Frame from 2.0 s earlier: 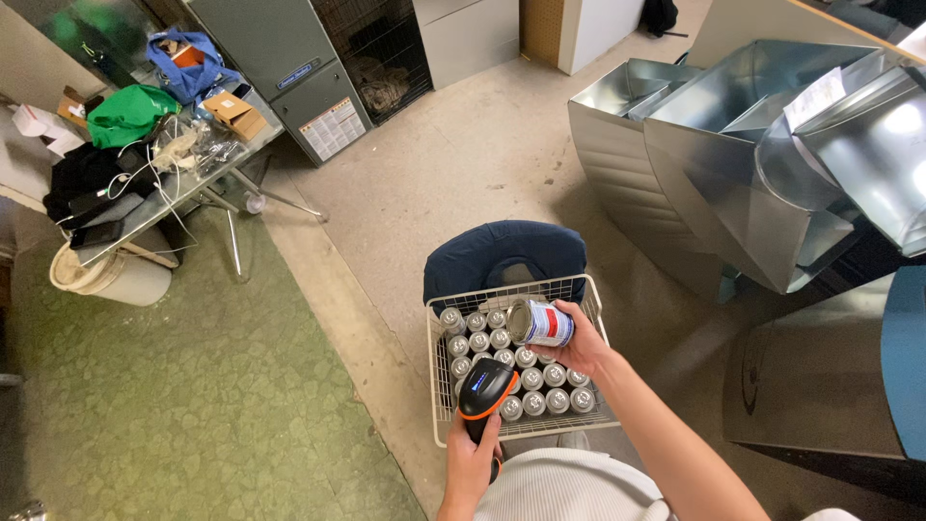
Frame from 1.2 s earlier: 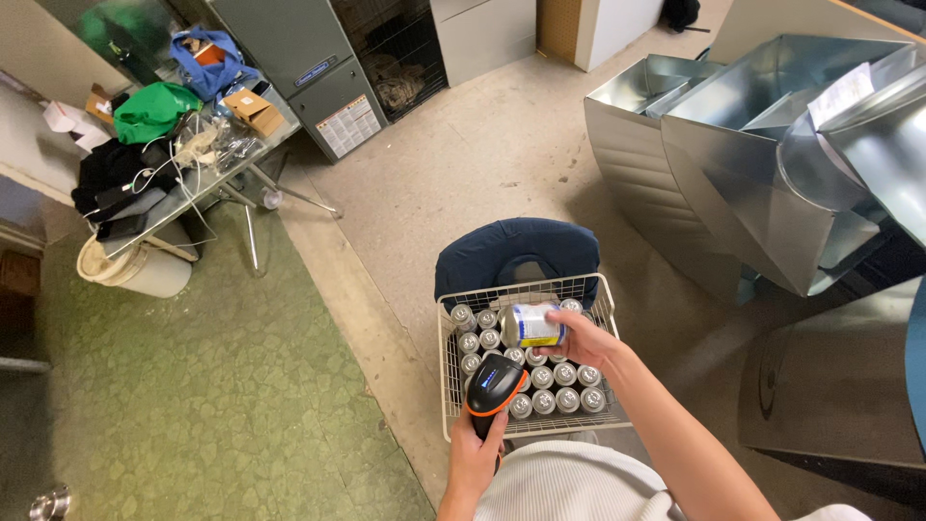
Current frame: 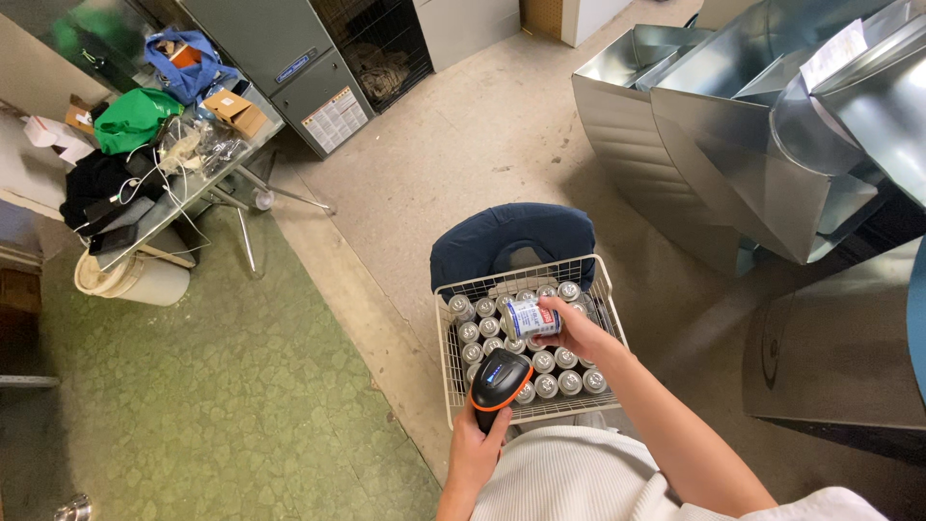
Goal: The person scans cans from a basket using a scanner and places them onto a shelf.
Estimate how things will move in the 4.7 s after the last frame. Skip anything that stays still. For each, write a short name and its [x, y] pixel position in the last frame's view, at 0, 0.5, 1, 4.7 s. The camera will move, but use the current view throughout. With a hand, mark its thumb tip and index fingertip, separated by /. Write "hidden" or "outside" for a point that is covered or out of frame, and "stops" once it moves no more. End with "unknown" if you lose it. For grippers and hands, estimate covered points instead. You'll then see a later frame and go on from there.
black and orange barcode scanner: [499, 381] [489, 363] [479, 365] outside
left hand: [510, 408]/[502, 389] [501, 388]/[496, 391] [490, 389]/[484, 392] outside
right hand: [538, 299]/[529, 309] [543, 298]/[538, 314] [533, 295]/[528, 307] outside

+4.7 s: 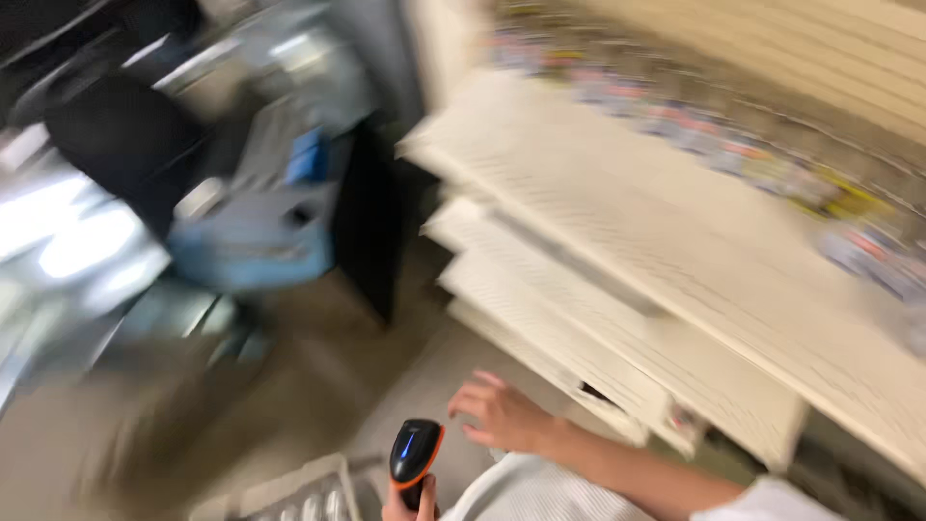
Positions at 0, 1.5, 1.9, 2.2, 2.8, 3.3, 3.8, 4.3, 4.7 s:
black and orange barcode scanner: [414, 453] hidden outside outside outside outside outside outside outside
right hand: [466, 423]/[456, 413] outside outside outside outside outside outside outside outside

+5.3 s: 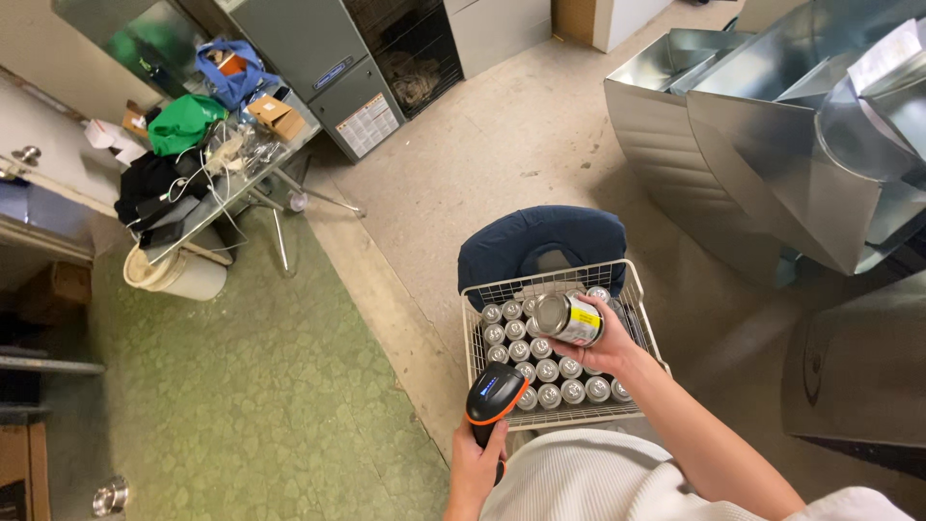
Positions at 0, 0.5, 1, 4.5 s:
black and orange barcode scanner: [495, 394] [500, 390] [502, 393] outside
left hand: [504, 420]/[501, 419] [508, 418]/[503, 420] [509, 423]/[502, 423] outside

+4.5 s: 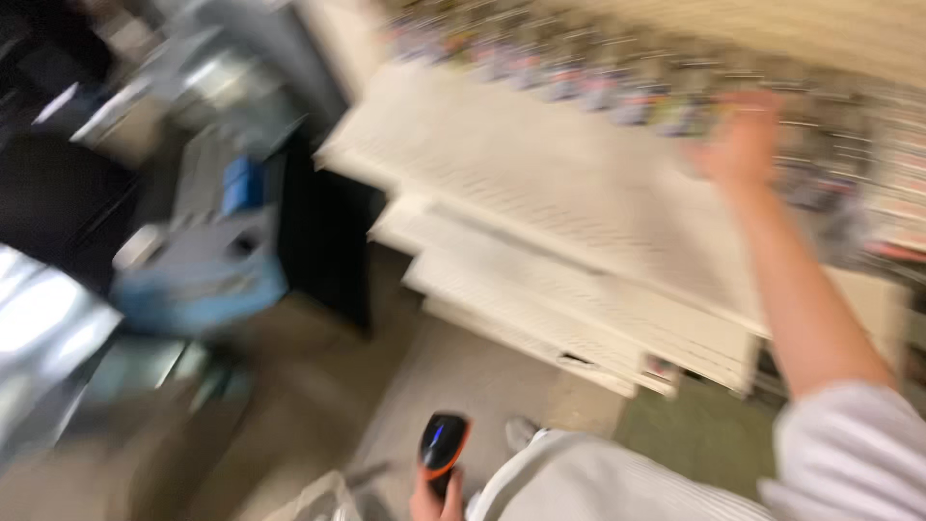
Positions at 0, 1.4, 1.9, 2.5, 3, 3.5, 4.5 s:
black and orange barcode scanner: [441, 444] hidden hidden outside outside outside outside
metal can with blue and white label: hidden [373, 497] [382, 500] outside outside outside outside
right hand: [679, 153]/[703, 113] [383, 495]/[364, 492] [391, 498]/[365, 500] outside outside outside outside

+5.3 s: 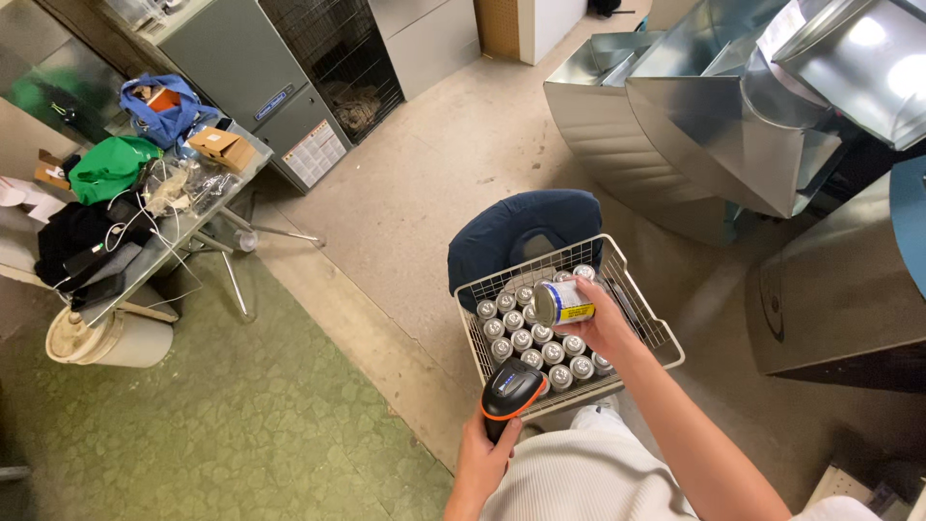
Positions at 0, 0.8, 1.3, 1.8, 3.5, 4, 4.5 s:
black and orange barcode scanner: [512, 389] [514, 388] [499, 382] [508, 393] outside outside outside
metal can with blue and white label: [564, 302] [544, 325] [542, 318] [558, 324] hidden hidden hidden
left hand: [516, 417]/[512, 400] [521, 415]/[515, 405] [510, 408]/[504, 399] [519, 419]/[513, 419] outside/[886, 520] outside/[897, 518] outside/[909, 511]
right hand: [577, 282]/[568, 283] [550, 294]/[544, 305] [546, 296]/[539, 307] [565, 307]/[573, 312] unknown

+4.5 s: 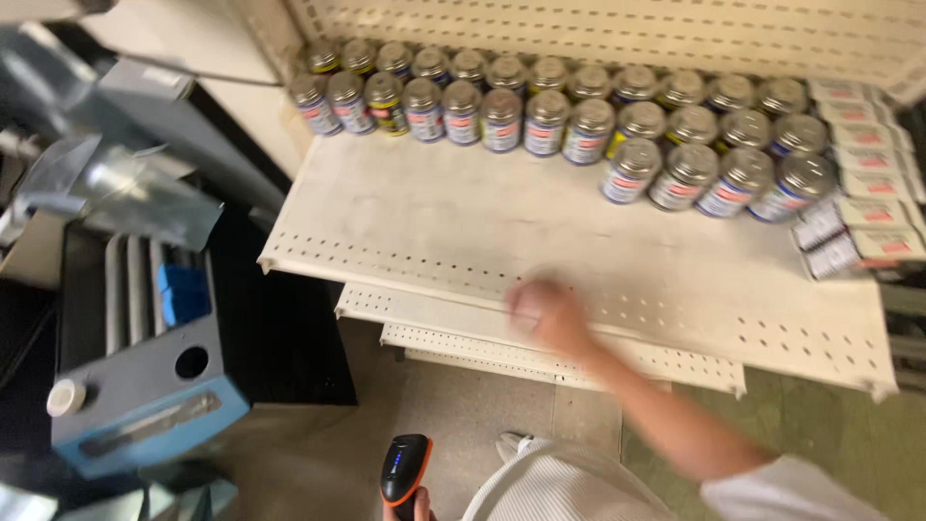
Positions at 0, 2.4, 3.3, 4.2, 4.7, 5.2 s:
black and orange barcode scanner: [404, 467] outside outside outside outside outside
left hand: [424, 488]/[398, 473] outside outside outside outside outside
right hand: [515, 309]/[514, 312] outside outside outside outside outside

